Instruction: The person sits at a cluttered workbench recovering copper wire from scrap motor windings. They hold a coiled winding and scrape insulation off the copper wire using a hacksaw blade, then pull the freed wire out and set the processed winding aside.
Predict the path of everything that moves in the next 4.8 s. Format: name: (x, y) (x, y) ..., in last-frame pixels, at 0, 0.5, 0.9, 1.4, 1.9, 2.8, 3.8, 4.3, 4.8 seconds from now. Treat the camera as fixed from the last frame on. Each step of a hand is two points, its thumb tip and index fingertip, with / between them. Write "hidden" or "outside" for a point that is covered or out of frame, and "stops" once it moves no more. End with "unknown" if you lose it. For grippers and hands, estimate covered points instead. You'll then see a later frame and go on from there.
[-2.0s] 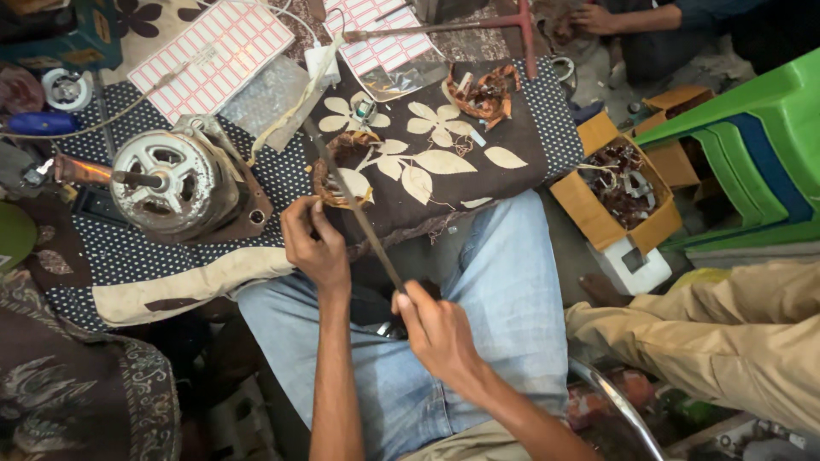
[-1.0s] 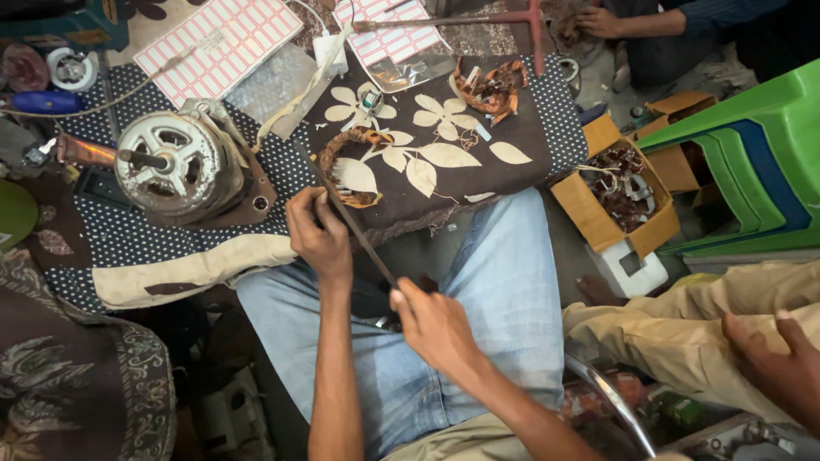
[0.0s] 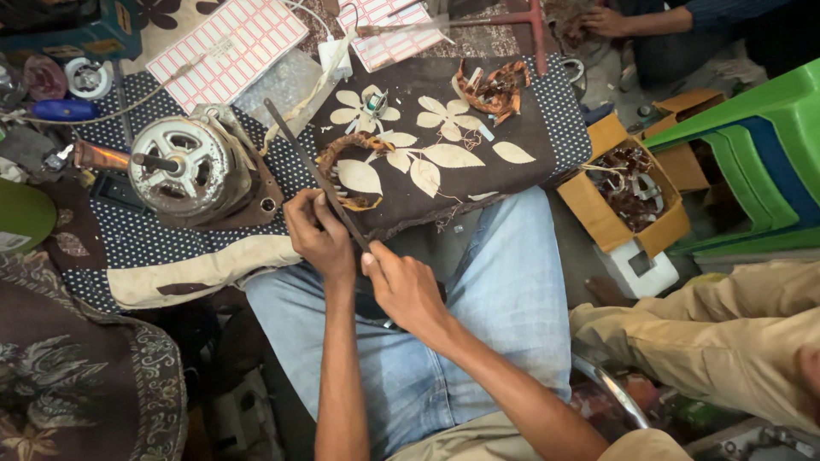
hacksaw blade: (316, 175) (326, 162) (303, 155) (355, 228) (296, 149) (305, 152) (386, 170) (334, 161) (301, 181)
left hand: (318, 195)/(315, 194) (318, 195)/(315, 194) (321, 196)/(317, 195) (316, 196)/(313, 196) (319, 197)/(317, 197) (320, 200)/(316, 199) (328, 206)/(319, 193) (325, 209)/(320, 206) (328, 222)/(323, 222)
right hand: (373, 263)/(379, 269) (371, 253)/(375, 263) (366, 249)/(372, 256) (397, 284)/(402, 292) (363, 244)/(371, 253) (367, 247)/(374, 253) (423, 271)/(417, 286) (392, 257)/(393, 268) (368, 243)/(376, 253)

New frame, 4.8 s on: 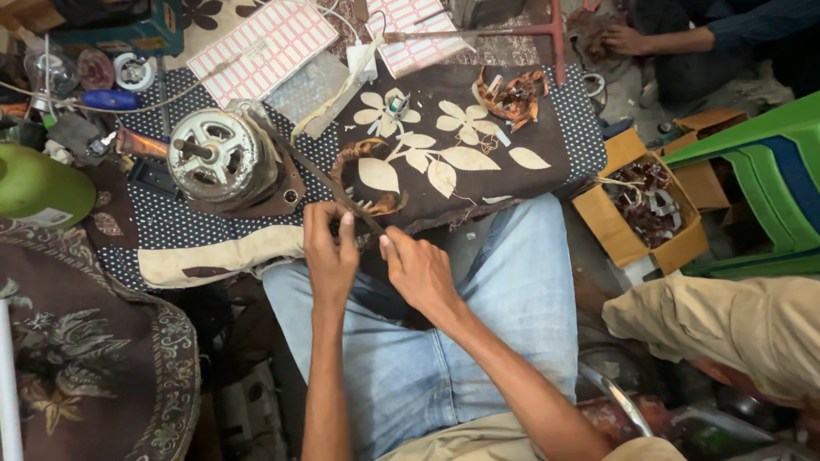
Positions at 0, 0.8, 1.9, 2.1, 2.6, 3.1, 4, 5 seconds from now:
hacksaw blade: (323, 177) (324, 187) (316, 173) (322, 186) (314, 175) (354, 220) hidden hidden
C-shaped copper winding coil: (361, 178) (358, 189) (360, 191) (359, 194) (360, 194) (359, 192) (338, 193) (340, 193)
left hand: (346, 217)/(342, 217) (336, 213)/(336, 217) (336, 222)/(334, 222) (334, 220)/(333, 219) (336, 218)/(332, 217) (330, 218)/(328, 216) (315, 218)/(306, 220) (313, 218)/(310, 220)
right hand: (383, 239)/(390, 250) (376, 256)/(382, 265) (369, 254)/(373, 263) (373, 263)/(380, 269) (369, 262)/(375, 264) (383, 280)/(386, 285) (346, 261)/(352, 258) (383, 299)/(386, 296)

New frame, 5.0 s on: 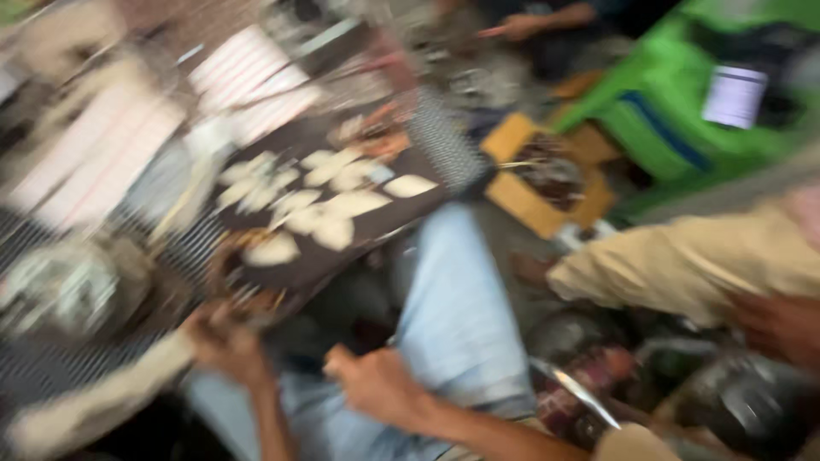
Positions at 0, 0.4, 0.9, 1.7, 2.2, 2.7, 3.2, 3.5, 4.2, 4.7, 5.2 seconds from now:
hacksaw blade: hidden (204, 277) (221, 290) (189, 273) (235, 293) (248, 317) hidden hidden hidden (185, 231) (169, 197)
C-shaped copper winding coil: (241, 271) (249, 268) (250, 275) (248, 274) (247, 273) (246, 274) (242, 270) (243, 269) (251, 269) (274, 214) (258, 223)
left hand: (217, 308)/(216, 311) (226, 304)/(223, 305) (226, 307)/(222, 307) (227, 306)/(222, 306) (222, 307)/(220, 308) (225, 308)/(222, 308) (231, 304)/(229, 301) (236, 306)/(234, 303) (241, 312)/(233, 305) (261, 245)/(253, 238) (238, 254)/(233, 253)
right hand: (319, 364)/(323, 359) (283, 338)/(293, 334) (284, 341)/(293, 335) (286, 343)/(296, 337) (298, 349)/(309, 348) (309, 359)/(319, 358) (266, 319)/(269, 304) (248, 311)/(256, 295) (253, 308)/(266, 293) (269, 263)/(274, 250) (249, 250)/(247, 240)

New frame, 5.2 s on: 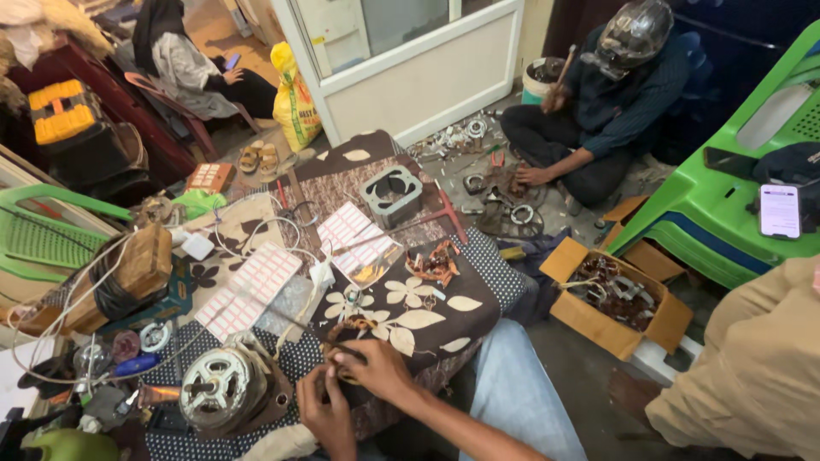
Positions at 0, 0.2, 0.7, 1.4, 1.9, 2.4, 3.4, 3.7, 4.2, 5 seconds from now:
hacksaw blade: (290, 320) (280, 340) (284, 344) (270, 342) (289, 329) (280, 345) (268, 388) (270, 390) (305, 377) (310, 374)
C-shaped copper winding coil: (346, 341) (345, 343) (350, 349) (350, 354) (345, 356) (346, 356) (325, 356) (321, 359) (322, 361) (330, 360)
left hand: (329, 367)/(325, 365) (326, 369)/(322, 367) (329, 373)/(327, 370) (334, 376)/(333, 377) (320, 380)/(322, 378) (329, 383)/(327, 378) (332, 395)/(322, 392) stops
right hand: (338, 363)/(337, 355) (335, 366)/(331, 356) (337, 377)/(337, 368) (345, 369)/(346, 357) (343, 371)/(349, 360) (341, 392)/(346, 374) (341, 389)/(340, 375) (346, 397)/(345, 380) (367, 404)/(375, 412) (365, 403)/(374, 404)

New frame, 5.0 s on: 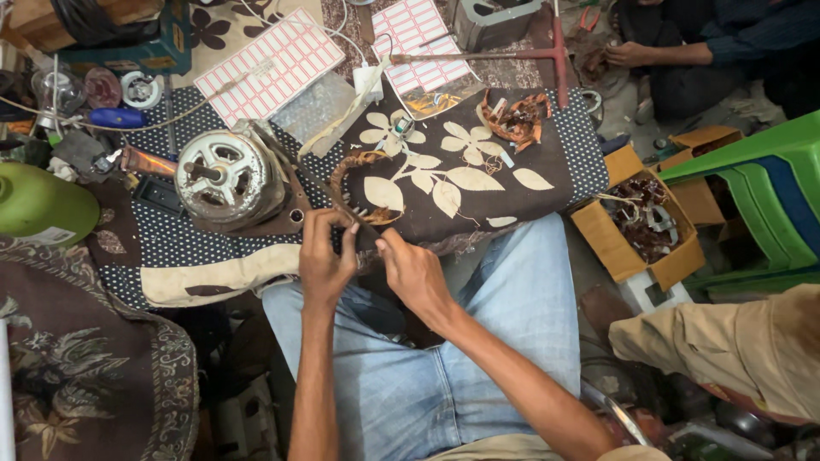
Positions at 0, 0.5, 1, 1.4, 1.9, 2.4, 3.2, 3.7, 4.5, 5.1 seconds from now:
hacksaw blade: (331, 195) (321, 173) (326, 188) (356, 214) (348, 208) (334, 183) (357, 215) (350, 202) (351, 195) (357, 229)
C-shaped copper winding coil: (357, 187) (360, 183) (365, 184) (363, 185) (357, 178) (370, 181) (378, 194) (371, 195) (372, 195) (374, 202)
right hand: (383, 243)/(392, 247) (379, 235)/(386, 236) (385, 246)/(396, 249) (406, 262)/(415, 264) (406, 267)/(415, 272) (393, 250)/(400, 257) (397, 274)/(405, 277) (385, 272)/(394, 276) (396, 279)/(401, 284) (394, 285)/(401, 290)

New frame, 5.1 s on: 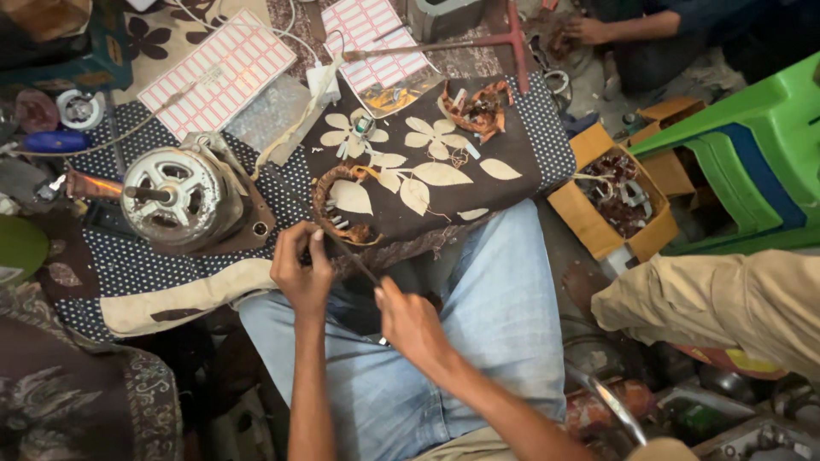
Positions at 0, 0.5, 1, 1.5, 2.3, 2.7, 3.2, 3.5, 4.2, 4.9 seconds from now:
hacksaw blade: (328, 233) (293, 191) (324, 233) (297, 196) (329, 241) (324, 185) (412, 97) (418, 54) (389, 91) (397, 100)
C-shaped copper winding coil: (342, 205) (339, 196) (340, 209) (339, 206) (338, 210) (341, 205) (373, 174) (363, 153) (336, 132) (342, 140)
left hand: (315, 231)/(309, 227) (310, 231)/(307, 226) (310, 234)/(306, 229) (310, 232)/(307, 228) (306, 233)/(302, 231) (306, 232)/(303, 227) (368, 217)/(323, 185) (380, 181)/(354, 165) (354, 174)/(351, 168) (364, 187)/(365, 182)
right hand: (371, 286)/(379, 291) (360, 278)/(365, 281) (366, 288)/(375, 291) (360, 280)/(364, 283) (379, 310)/(383, 319) (370, 268)/(388, 265) (384, 199)/(412, 190) (423, 148)/(433, 140) (389, 168)/(379, 153) (375, 182)/(375, 168)

